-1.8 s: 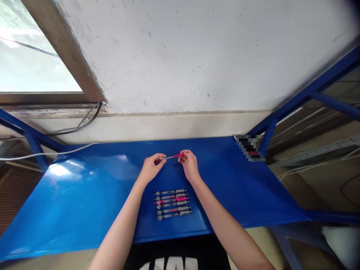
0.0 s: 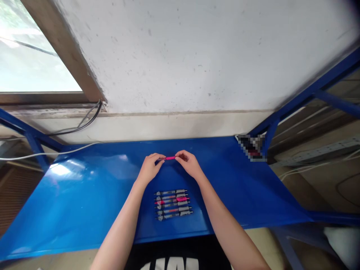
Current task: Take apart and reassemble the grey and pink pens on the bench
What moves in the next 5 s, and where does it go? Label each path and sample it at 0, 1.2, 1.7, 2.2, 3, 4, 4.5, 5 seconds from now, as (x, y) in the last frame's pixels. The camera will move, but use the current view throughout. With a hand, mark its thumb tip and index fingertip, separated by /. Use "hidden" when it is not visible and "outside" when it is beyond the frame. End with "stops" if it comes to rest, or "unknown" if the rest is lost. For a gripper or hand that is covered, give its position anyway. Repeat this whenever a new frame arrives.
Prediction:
pink pen: (167, 158) (167, 159) (168, 160) (168, 158) (159, 157) (159, 157) stops
left hand: (163, 160)/(167, 159) (164, 161)/(168, 159) (166, 161)/(168, 160) (167, 160)/(169, 158) (149, 148)/(145, 148) (153, 150)/(144, 150) stops
right hand: (175, 157)/(175, 156) (175, 156)/(175, 159) (175, 155)/(178, 164) (175, 156)/(176, 162) (165, 165)/(167, 165) (167, 163)/(167, 163) (169, 161)/(169, 162) (169, 161)/(169, 162)

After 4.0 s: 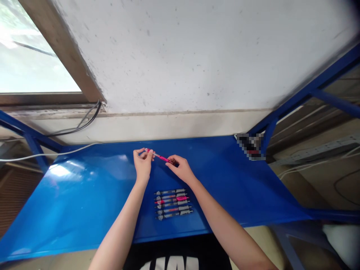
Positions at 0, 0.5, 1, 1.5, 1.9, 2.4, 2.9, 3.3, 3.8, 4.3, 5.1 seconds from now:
right hand: (166, 163)/(167, 162) (168, 161)/(168, 162) (169, 160)/(169, 161) (170, 159)/(170, 161) (170, 159)/(170, 160) (171, 158)/(171, 158) (170, 158)/(170, 159) (171, 158)/(170, 158) stops

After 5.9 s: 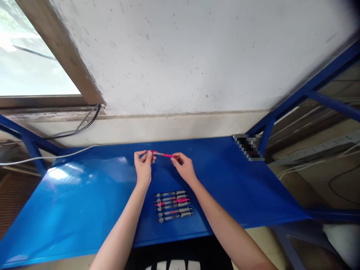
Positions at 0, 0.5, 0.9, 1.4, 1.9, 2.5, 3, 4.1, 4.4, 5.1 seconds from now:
left hand: (152, 151)/(145, 153) (152, 151)/(145, 154) (152, 151)/(144, 153) (152, 151)/(146, 153) (152, 151)/(145, 153) (152, 151)/(146, 154) (153, 152)/(146, 154) (153, 152)/(146, 154) (155, 152)/(149, 153) (157, 158)/(158, 158)

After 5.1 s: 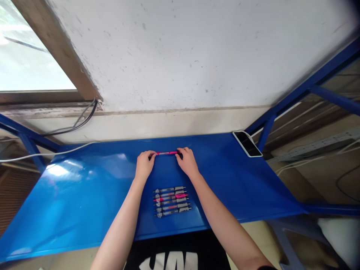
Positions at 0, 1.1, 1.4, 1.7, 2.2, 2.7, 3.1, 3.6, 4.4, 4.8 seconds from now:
grey pen: (170, 190) (167, 190) (167, 188) (167, 187) (166, 161) (170, 153) (171, 152) (169, 158) stops
grey pen grip section: (179, 188) hidden hidden hidden (171, 165) (176, 156) (177, 154) (174, 157) (173, 157) (172, 155)
left hand: (156, 155)/(157, 154) (148, 151)/(150, 151) (149, 151)/(149, 149) (155, 155)/(156, 153) (155, 154)/(156, 153) (156, 154)/(157, 153) (155, 153)/(155, 151) (168, 160)/(168, 159) (164, 160)/(166, 159) (164, 159)/(166, 156)
right hand: (177, 154)/(175, 150) (170, 193)/(167, 183) (170, 188)/(168, 184) (171, 189)/(171, 186) (169, 165)/(169, 166) (172, 156)/(172, 154) (175, 150)/(174, 154) (173, 152)/(176, 158) (172, 154)/(173, 157) (173, 153)/(173, 154)

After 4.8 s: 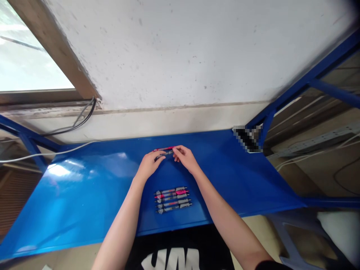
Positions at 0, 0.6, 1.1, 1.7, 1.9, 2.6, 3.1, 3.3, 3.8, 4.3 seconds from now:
grey pen: (168, 153) (167, 157) (167, 156) (163, 154) (162, 155) stops
grey pen grip section: (172, 152) (172, 156) (171, 153) (176, 150) (181, 147) (180, 145) (183, 145) stops
right hand: (173, 151)/(173, 151) (172, 150)/(174, 153) (173, 152)/(173, 152) (178, 146)/(177, 147) (183, 143)/(182, 145) (174, 149)/(176, 147) (178, 146)/(181, 145) stops

